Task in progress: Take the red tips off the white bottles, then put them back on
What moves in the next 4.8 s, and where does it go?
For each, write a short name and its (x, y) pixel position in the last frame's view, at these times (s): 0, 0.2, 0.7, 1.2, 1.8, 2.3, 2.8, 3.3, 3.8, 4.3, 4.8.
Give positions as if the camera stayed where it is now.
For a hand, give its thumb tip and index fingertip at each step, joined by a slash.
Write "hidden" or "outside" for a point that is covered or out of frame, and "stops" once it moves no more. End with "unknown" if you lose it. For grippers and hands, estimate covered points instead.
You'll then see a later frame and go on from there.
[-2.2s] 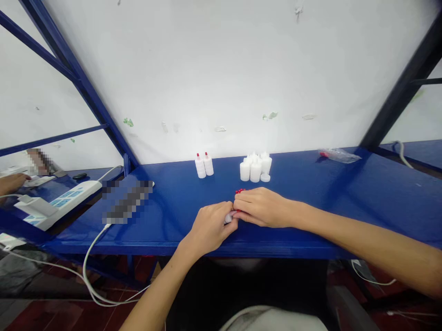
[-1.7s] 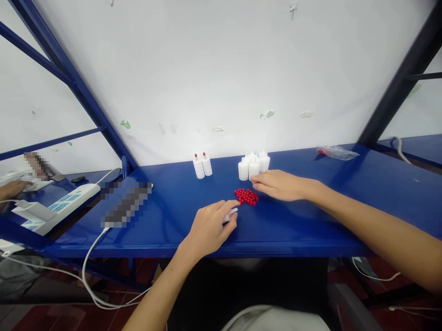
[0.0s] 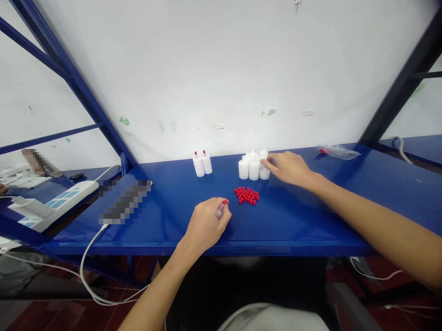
stack of white nozzle caps: (220, 211) (217, 213) (228, 211) (228, 218) (229, 220) (230, 219) (226, 217) (227, 218) (229, 214) stops
white nozzle cap: (221, 210) (223, 210) (230, 209) (230, 216) (232, 217) (232, 217) (251, 169) (264, 166) (264, 171) hidden hidden
small red tip: (225, 202) (225, 204) (239, 203) hidden hidden hidden hidden hidden hidden hidden hidden
small red tip: hidden hidden hidden hidden hidden hidden (232, 211) (233, 213) (235, 209) (249, 201) (261, 194)
left hand: (225, 205)/(229, 208) (223, 206)/(224, 221) (237, 213)/(239, 206) (238, 218)/(234, 223) (239, 219)/(238, 221) (239, 219)/(239, 218) (241, 217)/(238, 206) (241, 215)/(226, 224) (236, 217)/(236, 218) (234, 214)/(240, 211) (234, 215)/(239, 209)
right hand: (264, 161)/(270, 168) (270, 164)/(275, 172) (243, 201)/(249, 204) (239, 215)/(244, 216) (259, 190)/(268, 194) (255, 185)/(263, 193) (255, 172)/(259, 184) (263, 157)/(275, 170) (233, 216)/(237, 210) (254, 182)/(262, 189) (264, 196)/(262, 195)

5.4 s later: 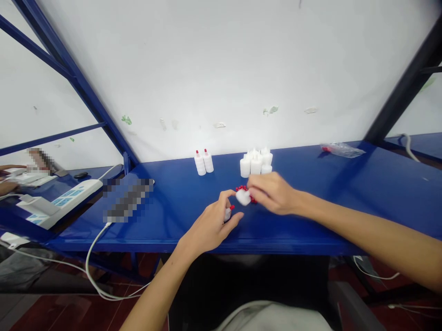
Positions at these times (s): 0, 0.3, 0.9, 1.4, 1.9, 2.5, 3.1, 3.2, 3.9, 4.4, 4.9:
stack of white nozzle caps: (227, 214) (227, 213) (228, 219) (230, 221) (228, 216) (229, 215) (260, 158) (269, 147) (267, 151) stops
stack of white nozzle caps: (200, 165) (200, 165) (200, 165) (200, 165) (200, 165) (200, 165) (200, 165) (200, 165) (199, 179) (208, 198) (219, 208)
white nozzle cap: (243, 196) (270, 156) (266, 164) (266, 164) hidden hidden hidden hidden hidden hidden hidden
white nozzle cap: hidden hidden hidden hidden hidden hidden hidden hidden hidden (207, 195) (220, 206)
small red tip: (232, 208) (232, 206) (233, 212) (237, 217) (248, 204) (260, 191) hidden hidden hidden hidden hidden
small red tip: (197, 152) (197, 152) (197, 152) (197, 152) (197, 152) (197, 152) (197, 152) (197, 152) (196, 165) (211, 189) (228, 200)
left hand: (240, 214)/(238, 200) (237, 209)/(238, 215) (241, 218)/(232, 223) (241, 220)/(239, 222) (239, 211)/(230, 220) (239, 212)/(235, 217) (228, 173)/(225, 161) (193, 147)/(194, 146) (202, 171)/(199, 174) (211, 197)/(214, 196) (225, 209)/(225, 207)
right hand: (250, 189)/(251, 194) (276, 148)/(276, 155) (242, 207)/(242, 199) (235, 219)/(245, 219) (261, 182)/(267, 184) (264, 193)/(263, 192) (261, 168)/(265, 175) (277, 146)/(279, 154) (274, 150)/(276, 158) (271, 153)/(272, 157) (269, 154)/(271, 158)

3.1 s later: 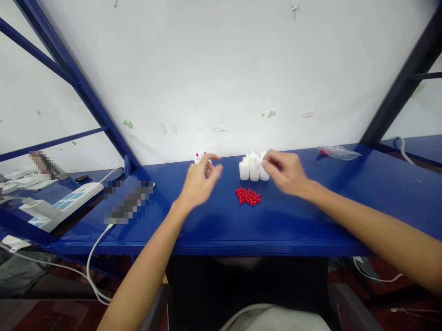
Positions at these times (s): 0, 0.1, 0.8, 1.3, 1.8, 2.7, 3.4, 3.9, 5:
stack of white nozzle caps: (258, 161) (267, 151) (265, 155) (264, 156) (264, 156) (264, 156) hidden hidden hidden
stack of white nozzle caps: (198, 161) (198, 161) (200, 182) (209, 200) (218, 210) (229, 219) stops
white nozzle cap: hidden hidden hidden (208, 198) (220, 208) (230, 218) (232, 216) stops
small red tip: (197, 155) (197, 155) (196, 168) (211, 191) (227, 203) hidden (259, 187) (260, 188) hidden
left hand: (227, 176)/(225, 164) (193, 151)/(194, 149) (202, 174)/(199, 177) (211, 199)/(214, 199) (225, 211)/(224, 209) (236, 221)/(233, 221) (235, 220)/(239, 209) (235, 219)/(238, 209) (239, 221)/(236, 209)
right hand: (259, 171)/(263, 178) (274, 150)/(276, 157) (271, 153)/(274, 161) (269, 156)/(270, 160) (267, 157)/(269, 161) (236, 217)/(243, 216) (258, 191)/(259, 192) (264, 190)/(256, 192) (242, 217)/(242, 212)

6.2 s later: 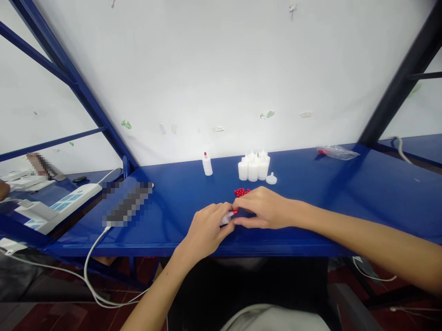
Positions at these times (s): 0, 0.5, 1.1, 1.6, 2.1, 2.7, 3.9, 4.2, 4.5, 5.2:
white nozzle cap: (228, 217) (231, 217) (231, 217) (228, 217) (265, 156) (275, 172) (272, 176) stops
small red tip: (235, 212) (248, 204) (262, 195) hidden hidden hidden hidden hidden hidden hidden
small red tip: hidden hidden hidden hidden (226, 209) (228, 210) (235, 211) (237, 216) hidden hidden
left hand: (236, 220)/(231, 218) (232, 218)/(239, 213) (236, 220)/(239, 214) (236, 220)/(237, 211) (226, 212)/(229, 220) (227, 213)/(229, 218) (234, 219)/(234, 219) (235, 223)/(231, 227) (233, 222)/(238, 221) (232, 221)/(234, 217)
right hand: (237, 221)/(239, 214) (242, 200)/(253, 209) (266, 199)/(269, 200) (239, 218)/(238, 216) (271, 150)/(273, 160) (271, 163)/(290, 169) (245, 206)/(246, 201) (236, 218)/(244, 217) (243, 209)/(257, 217) (259, 194)/(264, 196)

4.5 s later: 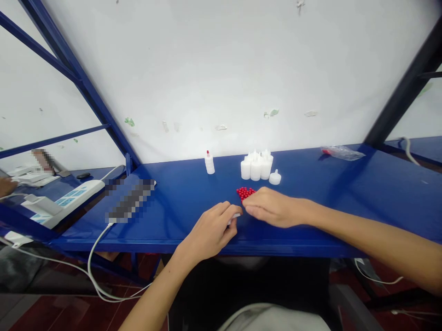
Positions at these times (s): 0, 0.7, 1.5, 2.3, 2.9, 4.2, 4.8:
stack of white nozzle caps: (233, 218) (229, 219) (224, 218) (229, 213) stops
white nozzle cap: (234, 216) (231, 217) (278, 166) (273, 169) (273, 169) hidden hidden
small red tip: hidden hidden (227, 212) (235, 207) (237, 208) hidden (262, 188)
left hand: (235, 221)/(241, 219) (235, 219)/(236, 216) (227, 215)/(224, 225) (234, 215)/(242, 208) (235, 219)/(234, 218) (235, 217)/(240, 213) (236, 218)/(241, 209)
right hand: (246, 208)/(260, 216) (262, 193)/(267, 196) (280, 158)/(290, 165) (273, 168)/(274, 165) (237, 221)/(241, 213) (264, 190)/(261, 191) (266, 188)/(259, 191)

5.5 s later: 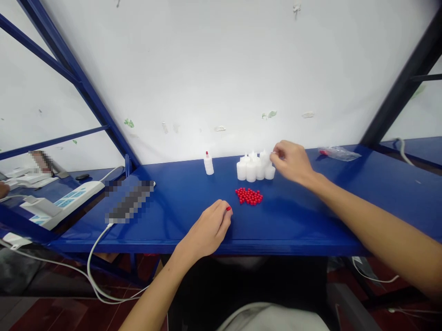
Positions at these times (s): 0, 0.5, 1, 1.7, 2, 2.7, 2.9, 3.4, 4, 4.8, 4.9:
stack of white nozzle caps: (224, 213) (225, 219) (227, 224) (226, 225) (229, 220) (246, 173) (269, 147) (269, 158) hidden hidden hidden
stack of white nozzle caps: (209, 165) (209, 165) (209, 165) (209, 165) (209, 165) (209, 165) (209, 165) (209, 165) (209, 166) (219, 203) (220, 207)
small red tip: (229, 209) (232, 212) (236, 217) (253, 195) (259, 188) hidden hidden hidden hidden hidden hidden
left hand: (231, 211)/(232, 219) (233, 216)/(232, 224) (237, 223)/(233, 228) (238, 222)/(221, 232) (237, 220)/(231, 226) (258, 190)/(252, 163) (233, 164)/(232, 150) (210, 155)/(208, 153) (210, 160)/(213, 164) (227, 204)/(226, 204) (227, 207)/(225, 209)
right hand: (273, 155)/(275, 160) (270, 155)/(276, 164) (234, 223)/(240, 223) (261, 190)/(268, 191) (261, 188)/(268, 194) (252, 172)/(256, 179) (275, 144)/(278, 152) (270, 157)/(275, 161) (259, 178)/(243, 175) (228, 202)/(234, 202) (228, 201)/(236, 206)

